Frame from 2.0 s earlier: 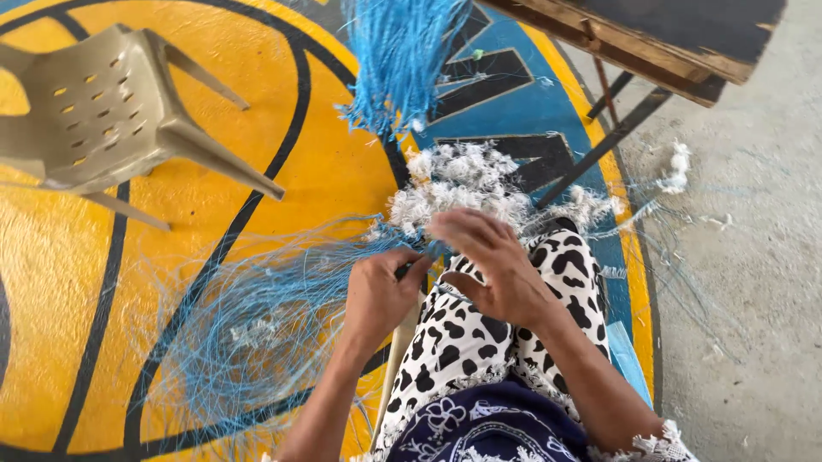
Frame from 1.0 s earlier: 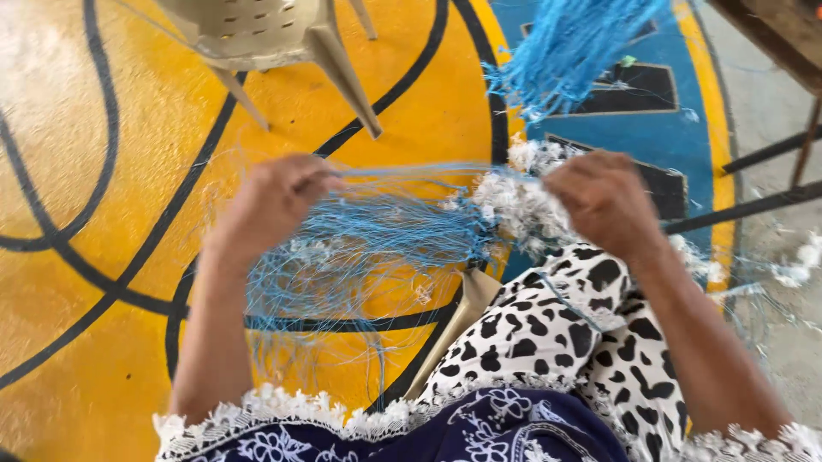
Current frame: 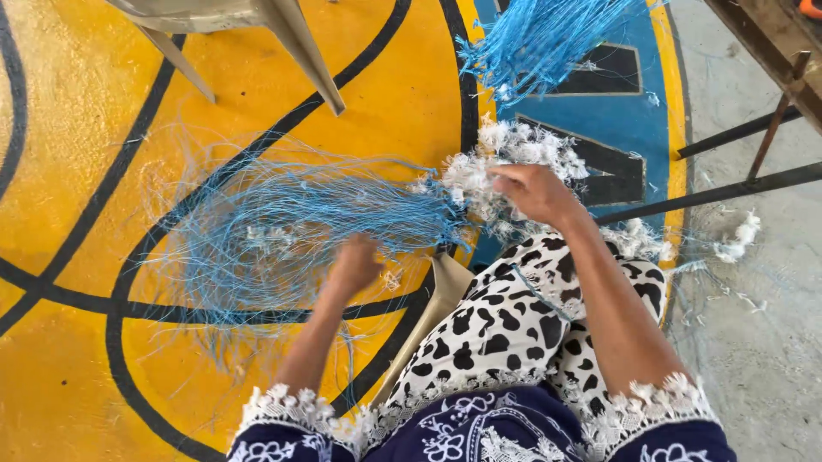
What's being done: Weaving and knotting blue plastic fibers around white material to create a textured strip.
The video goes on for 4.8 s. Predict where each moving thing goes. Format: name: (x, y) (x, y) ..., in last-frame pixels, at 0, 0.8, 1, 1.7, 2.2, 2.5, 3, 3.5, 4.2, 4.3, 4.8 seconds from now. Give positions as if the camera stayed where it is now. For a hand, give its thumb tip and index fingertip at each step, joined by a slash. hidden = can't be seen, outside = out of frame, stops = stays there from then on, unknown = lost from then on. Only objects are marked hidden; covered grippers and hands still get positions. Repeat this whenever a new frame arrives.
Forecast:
frayed white and blue woven strip: (537, 290) (618, 260) (636, 258) (637, 262) (652, 270) (598, 236) (615, 235) (593, 248) (589, 227) (582, 233) (592, 237)
left hand: (385, 266)/(381, 241) (598, 272)/(601, 272) (608, 268)/(617, 265) (599, 220)/(604, 228) (600, 255)/(604, 265) (586, 208)/(587, 213) (540, 192)/(541, 198) (572, 225)/(572, 222) (576, 220)/(578, 221) (548, 197)/(550, 198) (590, 249)/(582, 252)
right hand: (493, 185)/(486, 172) (615, 270)/(613, 270) (629, 263)/(624, 264) (710, 262)/(694, 263) outside (650, 224)/(634, 224) (785, 195)/(760, 198) (608, 220)/(607, 221) (601, 230)/(601, 239) (618, 229)/(610, 234) (629, 228)/(616, 224)

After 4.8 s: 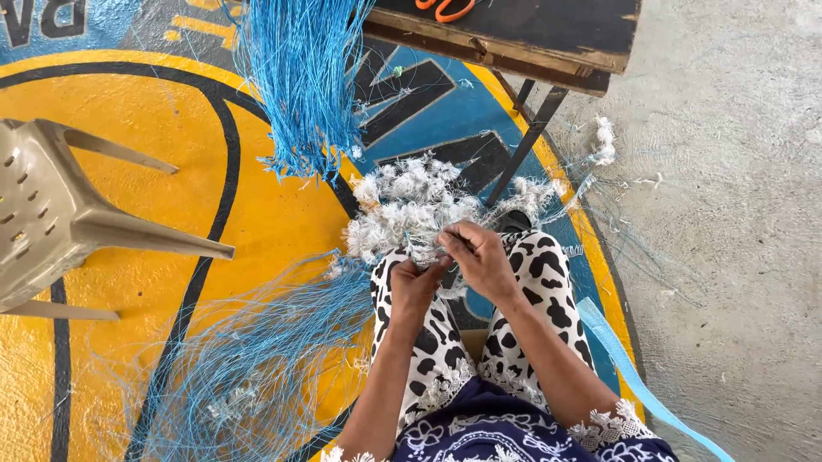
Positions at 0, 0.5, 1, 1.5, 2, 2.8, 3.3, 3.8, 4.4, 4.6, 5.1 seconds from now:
frayed white and blue woven strip: (434, 257) (447, 276) (454, 273) (435, 263) (446, 278) (451, 275) (450, 261) (441, 269) (448, 270) (448, 261) (451, 250)
left hand: (446, 262)/(444, 268) (465, 278)/(459, 267) (431, 263)/(443, 272) (372, 257)/(381, 231) (421, 260)/(419, 255) (430, 265)/(424, 268) (415, 242)/(416, 243) (395, 241)/(396, 242) (419, 248)/(419, 249) (432, 253)/(432, 254) (432, 245)/(432, 245)
right hand: (444, 239)/(438, 239) (447, 230)/(441, 252) (502, 175)/(492, 192) (465, 185)/(463, 216) (452, 184)/(464, 133) (439, 257)/(439, 261) (461, 232)/(456, 227) (480, 201)/(474, 217) (474, 214)/(489, 201) (455, 225)/(445, 228) (481, 202)/(468, 216)

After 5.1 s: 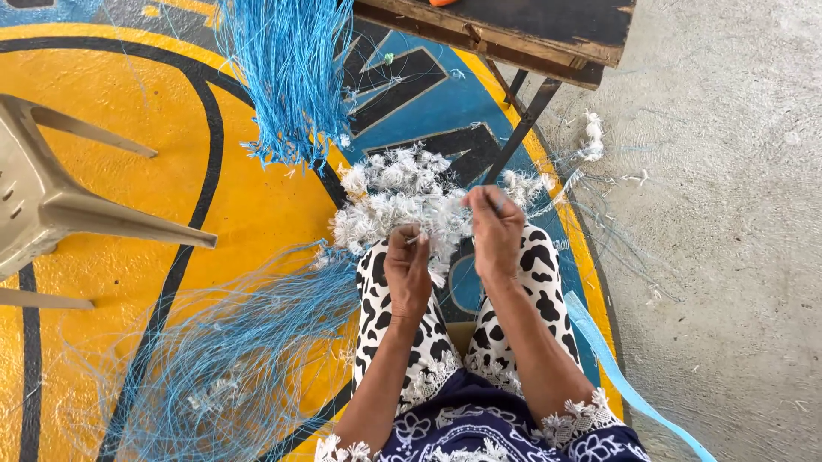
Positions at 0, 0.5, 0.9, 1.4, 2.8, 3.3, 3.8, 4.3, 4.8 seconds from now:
frayed white and blue woven strip: (443, 244) (438, 242) (440, 240) (446, 255) (489, 199) (429, 223) (371, 223) (434, 230) (451, 242)
left hand: (424, 238)/(424, 238) (428, 238)/(425, 237) (418, 227)/(418, 228) (423, 228)/(427, 229) (478, 205)/(488, 210) (395, 200)/(400, 199) (317, 213)/(319, 215) (398, 200)/(402, 194) (446, 227)/(445, 223)
right hand: (474, 196)/(461, 210) (448, 213)/(443, 240) (594, 203)/(565, 249) (644, 147)/(632, 222) (518, 194)/(527, 225) unknown

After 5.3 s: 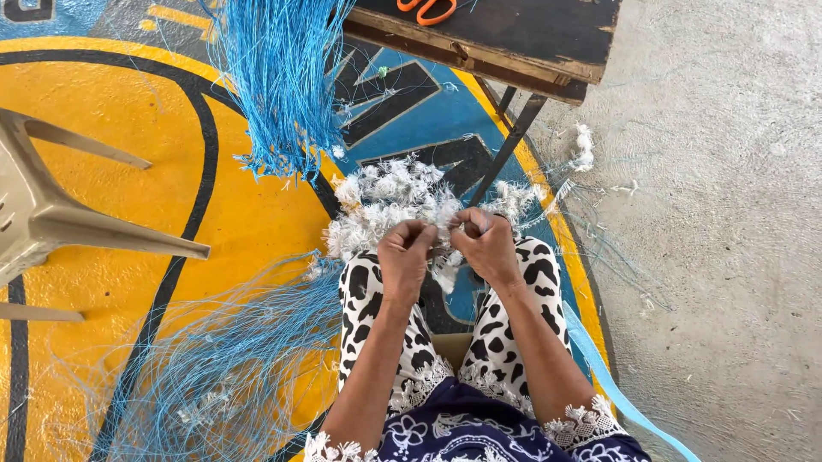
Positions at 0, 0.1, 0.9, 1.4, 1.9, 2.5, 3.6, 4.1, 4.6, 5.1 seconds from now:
frayed white and blue woven strip: (443, 254) (440, 247) (443, 262) (450, 233) (466, 246) (451, 241) (473, 270) (444, 242) (433, 242) (437, 251)
left hand: (432, 228)/(434, 227) (422, 224)/(423, 224) (418, 226)/(419, 227) (435, 234)/(435, 235) (449, 233)/(450, 236) (440, 239)/(440, 238) (461, 232)/(462, 239) (412, 218)/(413, 223) (405, 201)/(407, 205) (427, 214)/(429, 214)
right hand: (453, 231)/(456, 232) (458, 230)/(455, 228) (471, 211)/(473, 208) (465, 206)/(455, 215) (528, 187)/(515, 195) (779, 176)/(747, 197) (495, 228)/(512, 247) unknown

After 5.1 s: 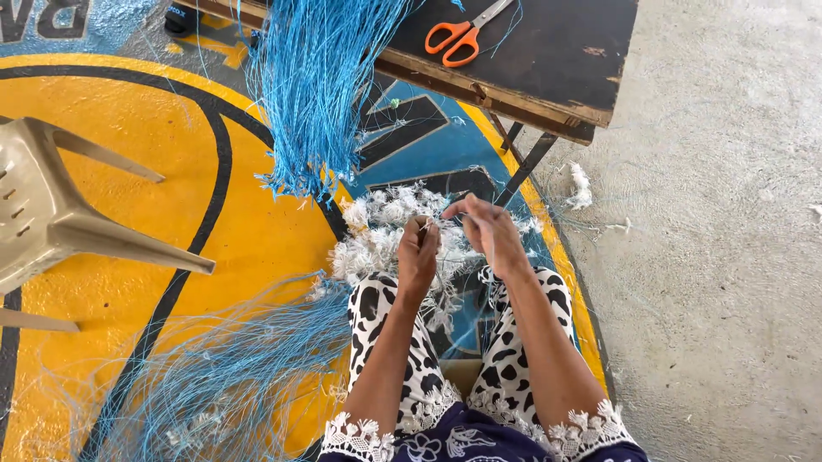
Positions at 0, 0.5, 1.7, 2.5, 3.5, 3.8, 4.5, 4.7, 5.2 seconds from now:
frayed white and blue woven strip: (443, 263) (449, 262) (477, 227) (461, 245) (474, 249) (463, 251) (460, 237) (454, 255) (427, 245)
left hand: (434, 226)/(436, 227) (442, 230)/(443, 234) (469, 220)/(468, 221) (454, 231)/(455, 234) (476, 233)/(473, 234) (460, 224)/(457, 229) (452, 208)/(449, 211) (447, 212)/(445, 215) (403, 215)/(405, 216)
right hand: (463, 207)/(452, 211) (531, 190)/(519, 206) (488, 196)/(482, 195) (583, 175)/(575, 188) (491, 253)/(493, 264) (682, 231)/(665, 241) (468, 228)/(474, 227) (506, 213)/(514, 226) outside

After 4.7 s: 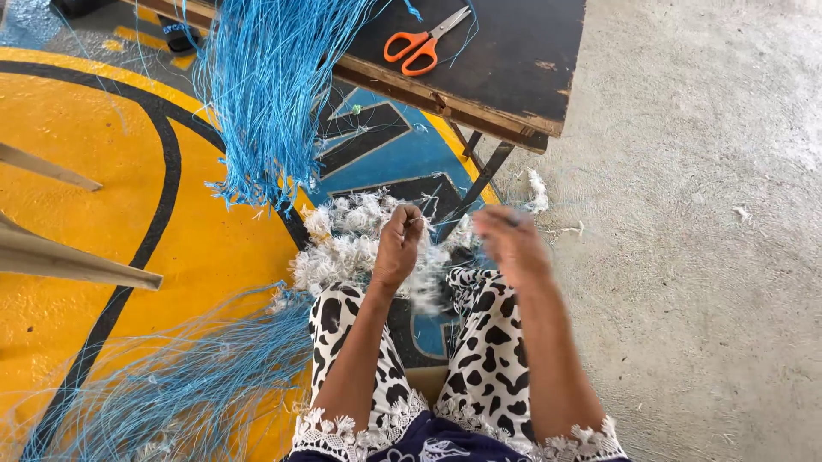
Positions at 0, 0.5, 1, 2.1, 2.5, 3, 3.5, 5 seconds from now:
frayed white and blue woven strip: (428, 263) (400, 254) (444, 239) (442, 243) (479, 236) (614, 221) (603, 226) (505, 239)
left hand: (419, 221)/(417, 224) (374, 224)/(376, 225) (435, 216)/(434, 217) (433, 207)/(433, 211) (460, 231)/(458, 228) (449, 231)/(463, 190) (485, 263)/(485, 253) (489, 252)/(483, 255)
right hand: (478, 221)/(486, 234) (794, 243)/(792, 263) (486, 201)/(481, 196) (517, 203)/(513, 199) (539, 192)/(522, 216) (772, 206)/(732, 238) (713, 185)/(666, 221) (528, 208)/(531, 228)

